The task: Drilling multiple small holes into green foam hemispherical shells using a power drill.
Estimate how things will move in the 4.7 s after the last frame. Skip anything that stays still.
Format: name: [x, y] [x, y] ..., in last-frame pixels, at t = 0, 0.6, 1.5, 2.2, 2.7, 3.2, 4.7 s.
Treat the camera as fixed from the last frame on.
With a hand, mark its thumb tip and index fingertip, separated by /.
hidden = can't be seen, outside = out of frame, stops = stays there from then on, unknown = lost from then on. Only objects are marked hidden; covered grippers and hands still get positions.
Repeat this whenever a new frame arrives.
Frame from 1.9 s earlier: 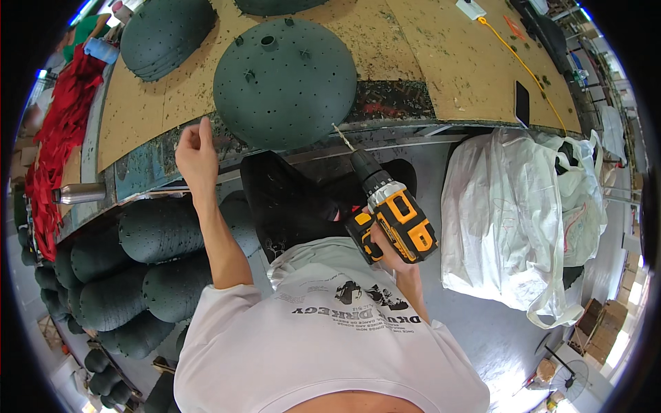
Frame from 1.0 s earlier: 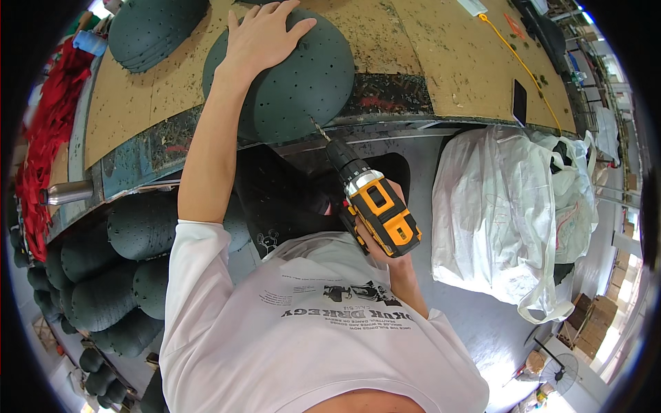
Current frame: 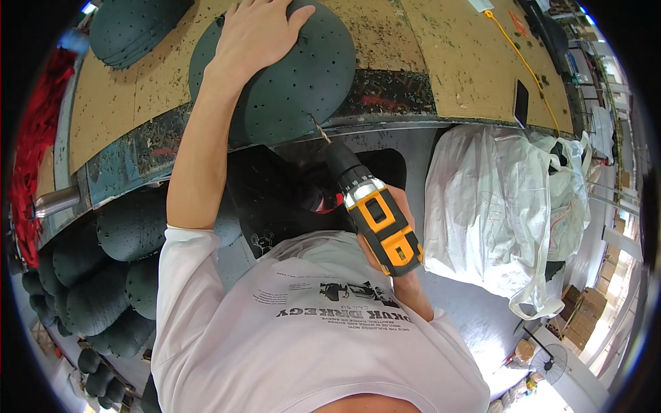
yellow and black power drill: [379, 219] [355, 192] [404, 234] [399, 239] [440, 190] [443, 94] [467, 100]
green perforated foam shell: [275, 71] [275, 70] [276, 69] [277, 55] [257, 57] [207, 58] [202, 273]
right hand: [352, 218]/[375, 187] [338, 209]/[358, 171] [386, 248]/[408, 212] [379, 250]/[401, 215] [406, 193]/[422, 175] [421, 91]/[428, 80] [440, 93]/[442, 85]

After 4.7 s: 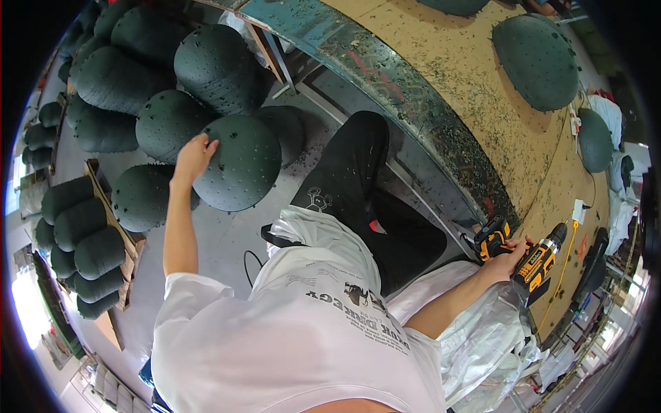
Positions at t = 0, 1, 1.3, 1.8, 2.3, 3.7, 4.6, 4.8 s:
yellow and black power drill: [529, 260] [534, 272] [535, 273] [523, 271] [511, 267] [518, 240] [479, 264] [441, 260]
green perforated foam shell: [236, 162] [273, 139] [275, 136] [285, 140] stops
green perforated foam shell: [536, 60] [536, 60] [536, 60] [536, 60] [550, 67] [493, 136] [483, 119] [484, 121]
left hand: [218, 143]/[206, 147] [269, 130]/[259, 129] [271, 129]/[261, 131] [320, 162]/[326, 153] [566, 78]/[548, 58] [527, 101]/[525, 91] [543, 113]/[540, 100] [547, 116]/[540, 104]
right hand: [520, 241]/[525, 238] [525, 254]/[532, 251] [525, 257]/[533, 254] [514, 250]/[521, 248] [508, 244]/[511, 244] [510, 223]/[519, 230] [467, 249]/[479, 244] [428, 252]/[447, 249]

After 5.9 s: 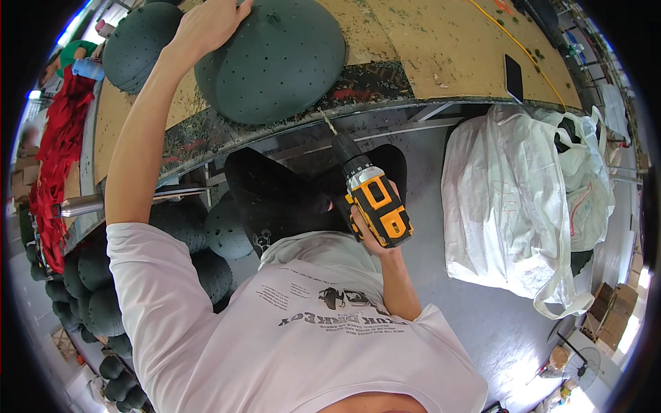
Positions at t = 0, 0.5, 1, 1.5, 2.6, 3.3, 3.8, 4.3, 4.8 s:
yellow and black power drill: [374, 199] [355, 201] [343, 202] [339, 207] [329, 200] [328, 203] [319, 178] [322, 185] [347, 214]
green perforated foam shell: [272, 59] [274, 63] [280, 67] [281, 69] [275, 64] [280, 63] [274, 67] stops
left hand: [245, 7]/[220, 19] outside [294, 0]/[285, 1] [293, 1]/[284, 1] [295, 9]/[288, 3] [296, 5]/outside [297, 9]/[292, 4] [294, 6]/outside [291, 2]/[286, 2]
right hand: [353, 207]/[368, 180] [337, 208]/[353, 178] [328, 203]/[340, 179] [325, 206]/[339, 181] [317, 207]/[334, 180] [314, 207]/[339, 184] [312, 181]/[330, 160] [311, 194]/[335, 169] [333, 220]/[357, 192]

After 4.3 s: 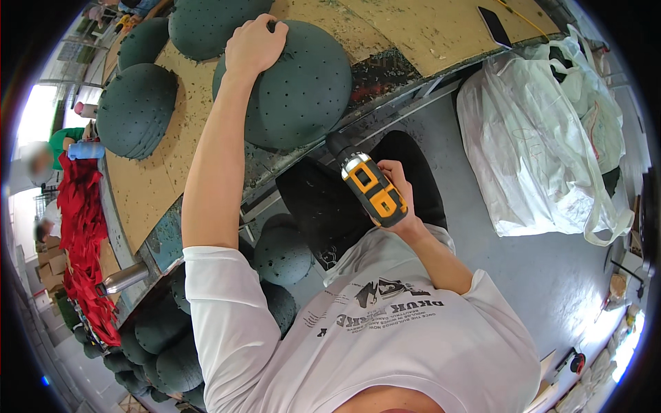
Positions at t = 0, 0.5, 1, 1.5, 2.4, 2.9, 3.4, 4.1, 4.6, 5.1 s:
yellow and black power drill: [371, 186] [404, 206] [416, 174] [400, 156] [394, 161] [378, 158] [333, 132] [446, 167] [454, 182] [452, 186]
left hand: [280, 25]/[272, 17] [278, 22]/[272, 24] [280, 22]/[272, 23] [282, 22]/[272, 22] [283, 20]/[273, 21] [284, 21]/[273, 22] [281, 25]/[273, 22] [277, 26]/[269, 20] [256, 37]/[230, 60] [247, 27]/[221, 45]
right hand: [363, 197]/[378, 168] [391, 215]/[407, 182] [397, 189]/[405, 152] [383, 182]/[387, 139] [380, 184]/[384, 132] [369, 184]/[371, 115] [344, 152]/[349, 109] [431, 191]/[440, 139] [439, 199]/[453, 156] [437, 203]/[451, 161]

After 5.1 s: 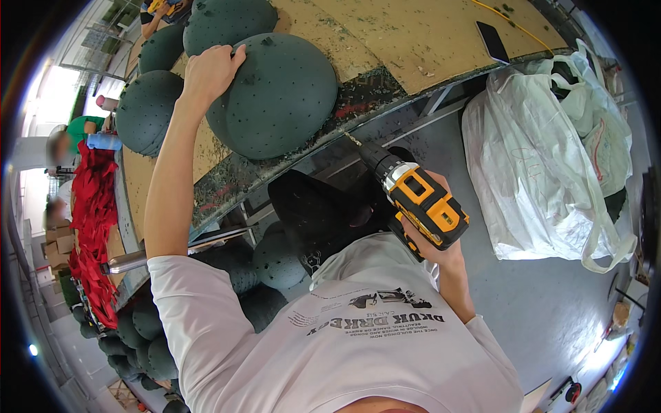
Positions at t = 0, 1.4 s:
yellow and black power drill: [419, 200] [367, 201]
left hand: [243, 49]/[223, 64] [269, 42]/[266, 41]
right hand: [405, 217]/[418, 176] [353, 217]/[369, 175]

